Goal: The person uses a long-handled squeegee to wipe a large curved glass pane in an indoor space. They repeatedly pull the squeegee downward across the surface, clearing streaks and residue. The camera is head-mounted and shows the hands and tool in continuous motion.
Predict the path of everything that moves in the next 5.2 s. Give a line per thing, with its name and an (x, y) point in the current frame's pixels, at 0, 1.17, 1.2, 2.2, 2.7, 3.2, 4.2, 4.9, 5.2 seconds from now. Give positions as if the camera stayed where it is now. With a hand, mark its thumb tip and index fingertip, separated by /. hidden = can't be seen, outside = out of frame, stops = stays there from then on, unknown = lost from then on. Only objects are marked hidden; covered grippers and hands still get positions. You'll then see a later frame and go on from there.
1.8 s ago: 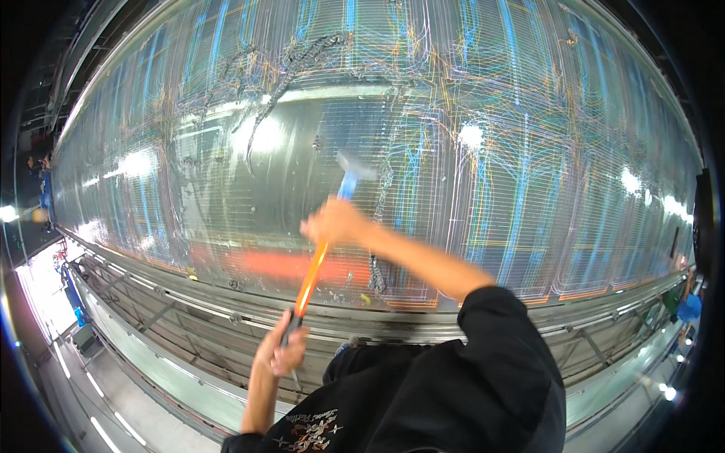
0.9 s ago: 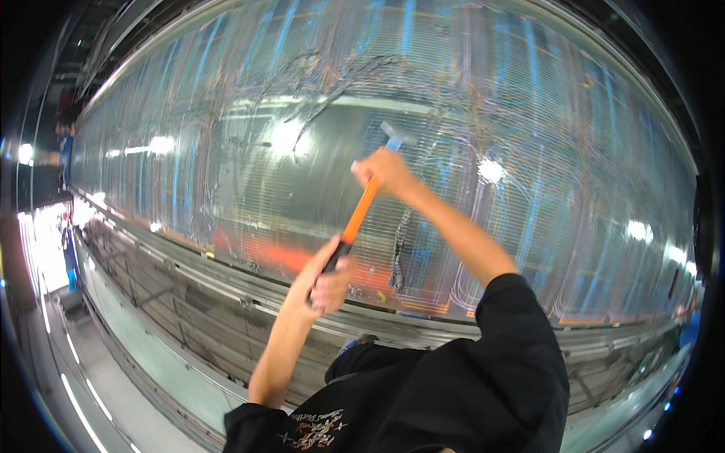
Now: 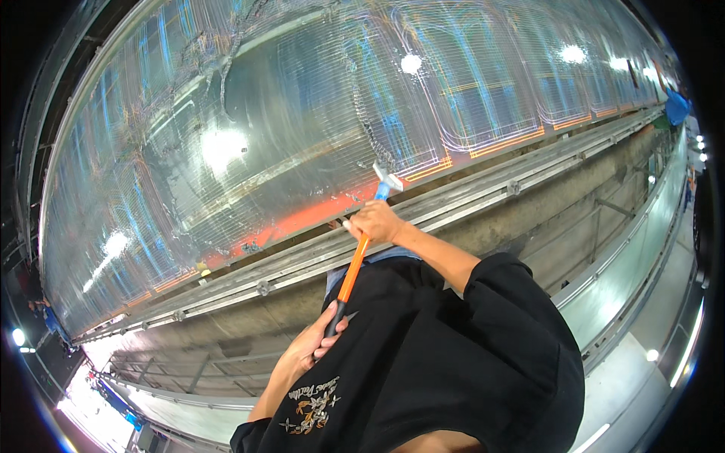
orange-handled scraper squeegee: (358, 257) (284, 87) (282, 124) (338, 199) (285, 39) (326, 242) (318, 151) (291, 146) (354, 264)
left hand: (331, 302)/(338, 333) (252, 125)/(256, 140) (251, 152)/(255, 171) (312, 237)/(313, 279) (251, 54)/(246, 55) (305, 292)/(317, 323) (284, 175)/(278, 215) (259, 180)/(269, 199) (334, 309)/(341, 340)
right hand: (349, 225)/(365, 227) (271, 84)/(291, 92) (270, 107)/(290, 113) (328, 173)/(343, 179) (282, 20)/(302, 30) (305, 218)/(321, 218) (311, 129)/(328, 135) (281, 121)/(295, 123) (338, 229)/(354, 232)

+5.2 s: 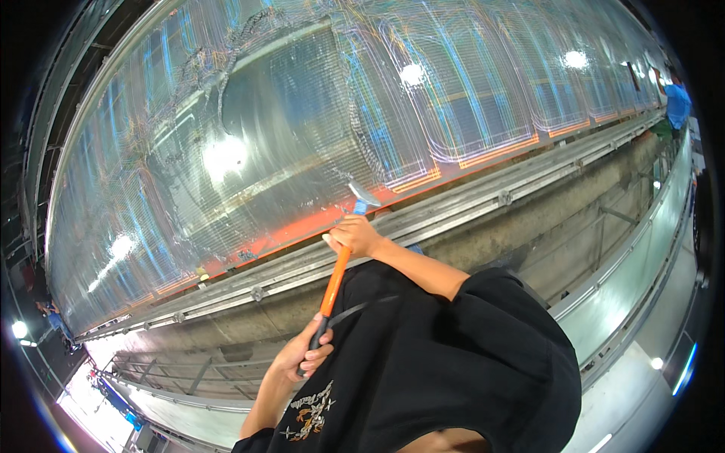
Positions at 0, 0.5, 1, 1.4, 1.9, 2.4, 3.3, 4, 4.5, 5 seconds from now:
orange-handled scraper squeegee: (339, 272) (348, 248) (295, 77) (286, 101) (371, 287) (345, 234) (296, 108) (380, 275) (329, 161) (300, 39)
left hand: (317, 314)/(322, 343) (330, 287)/(334, 324) (262, 94)/(261, 110) (260, 122)/(264, 134) (359, 325)/(365, 354) (330, 275)/(332, 313) (272, 133)/(280, 143) (370, 315)/(377, 347) (307, 184)/(302, 220) (271, 52)/(270, 53)
right hand: (326, 238)/(343, 241) (338, 213)/(350, 216) (288, 58)/(307, 65) (278, 87)/(293, 88) (358, 248)/(372, 252) (333, 201)/(346, 204) (284, 91)/(301, 95) (365, 236)/(379, 239) (315, 147)/(334, 152) (295, 22)/(314, 28)

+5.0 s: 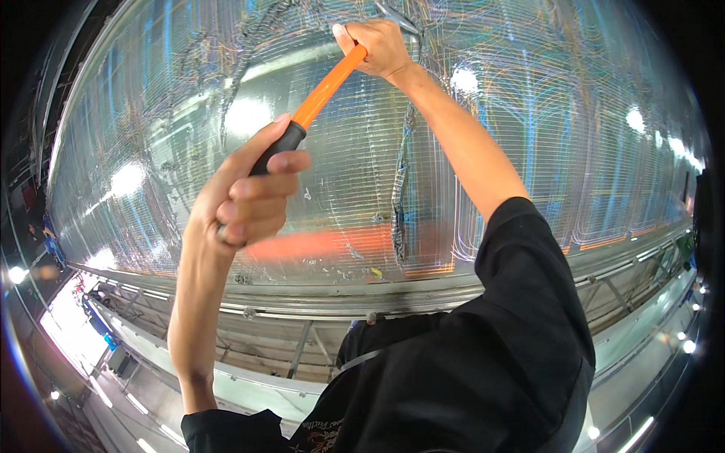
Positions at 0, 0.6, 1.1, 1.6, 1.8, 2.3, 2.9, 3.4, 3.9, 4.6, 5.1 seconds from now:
orange-handled scraper squeegee: (330, 85) (352, 344) (355, 338) (338, 168) (348, 76) (331, 324) (361, 340) (348, 189) (341, 194) (372, 349) (342, 250)
left hand: (276, 123)/(268, 156) (328, 380)/(336, 398) (328, 376)/(334, 405) (281, 220)/(287, 278) (294, 109)/(300, 149) (308, 370)/(320, 394) (338, 381)/(343, 408) (300, 246)/(307, 307) (307, 254)/(320, 297) (351, 387)/(355, 409) (299, 307)/(307, 366)
right hand: (332, 33)/(359, 47) (343, 306)/(357, 311) (349, 291)/(365, 297) (334, 100)/(356, 117) (345, 24)/(366, 40) (317, 285)/(333, 286) (353, 294)/(367, 298) (339, 121)/(358, 137) (325, 144)/(339, 144) (366, 305)/(380, 310) (335, 183)/(355, 200)

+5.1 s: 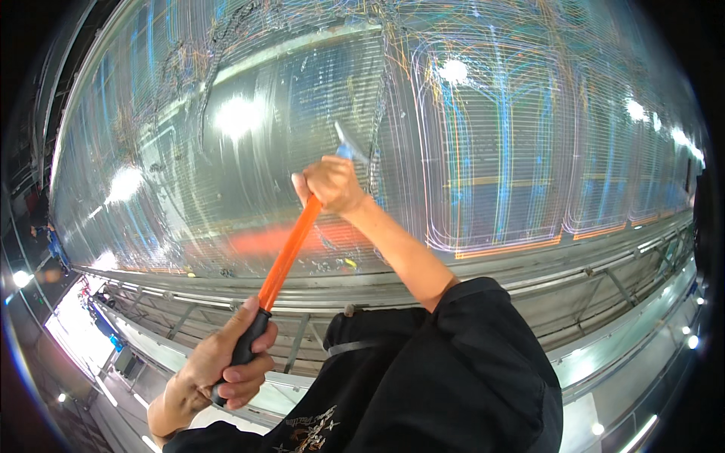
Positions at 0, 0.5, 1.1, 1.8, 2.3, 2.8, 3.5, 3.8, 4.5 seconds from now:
orange-handled scraper squeegee: (294, 240) (324, 109) (324, 327) (334, 102) (297, 297) (351, 342) (315, 180) (332, 77) (359, 349)
left hand: (247, 294)/(253, 351) (274, 159)/(281, 205) (304, 366)/(312, 386) (290, 138)/(296, 188) (275, 339)/(285, 364) (330, 378)/(334, 399) (264, 230)/(267, 293) (280, 114)/(287, 160) (339, 382)/(344, 403)
right hand: (295, 175)/(317, 190) (314, 62)/(340, 71) (313, 294)/(328, 294) (335, 34)/(360, 52) (289, 263)/(305, 264) (346, 300)/(359, 305) (313, 109)/(335, 126) (321, 32)/(339, 42) (353, 307)/(366, 311)

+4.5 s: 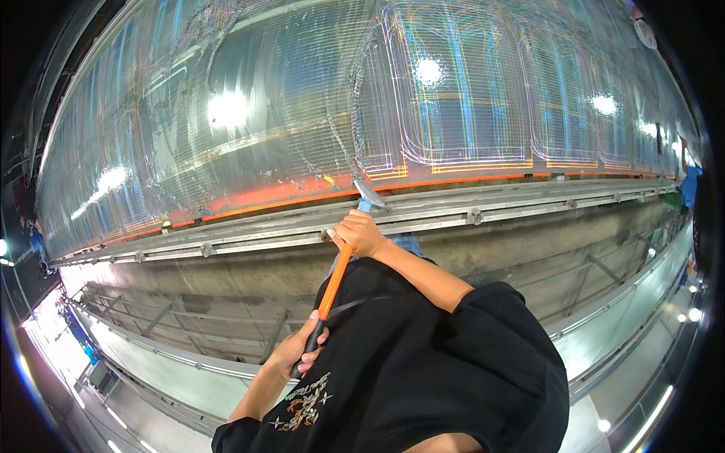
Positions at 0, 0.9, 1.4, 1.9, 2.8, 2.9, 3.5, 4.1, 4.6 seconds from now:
orange-handled scraper squeegee: (338, 273) (315, 68) (323, 61) (311, 251) (317, 47) (298, 80) (343, 269) (297, 117) (335, 16)
left hand: (313, 309)/(319, 344) (277, 72)/(272, 99) (285, 79)/(289, 99) (284, 297)/(294, 329) (286, 65)/(288, 87) (274, 90)/(277, 115) (317, 301)/(328, 328) (255, 132)/(244, 169) (300, 24)/(302, 37)
right hand: (331, 232)/(345, 238) (310, 45)/(326, 59) (313, 42)/(330, 51) (297, 219)/(313, 220) (307, 35)/(325, 43) (297, 57)/(314, 63) (335, 228)/(350, 233) (299, 88)/(315, 101) (327, 3)/(343, 14)

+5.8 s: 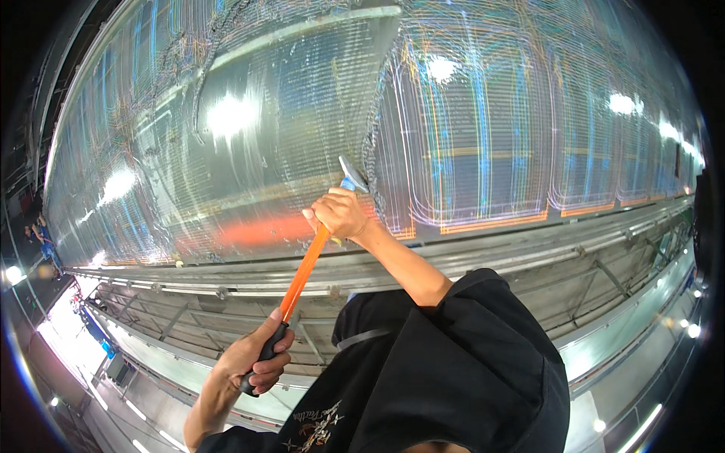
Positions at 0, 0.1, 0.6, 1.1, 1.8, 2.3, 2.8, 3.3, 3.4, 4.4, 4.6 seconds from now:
orange-handled scraper squeegee: (309, 260) (303, 231) (339, 50) (335, 313) (334, 284) (340, 66) (318, 239) (375, 322) (373, 319) (361, 45) (337, 96)
left hand: (276, 307)/(276, 352) (262, 275)/(259, 327) (301, 72)/(300, 107) (315, 350)/(324, 377) (311, 334)/(316, 373) (303, 80)/(301, 130) (296, 286)/(309, 321) (358, 361)/(362, 386) (356, 359)/(360, 387) (315, 56)/(312, 95) (312, 121)/(318, 165)
right hand: (307, 211)/(324, 217) (302, 177)/(319, 186) (332, 19)/(347, 32) (325, 268)/(340, 270) (322, 236)/(337, 240) (338, 22)/(355, 38) (303, 196)/(324, 195) (366, 277)/(380, 281) (362, 270)/(375, 274) (354, 7)/(373, 23) (332, 54)/(353, 64)

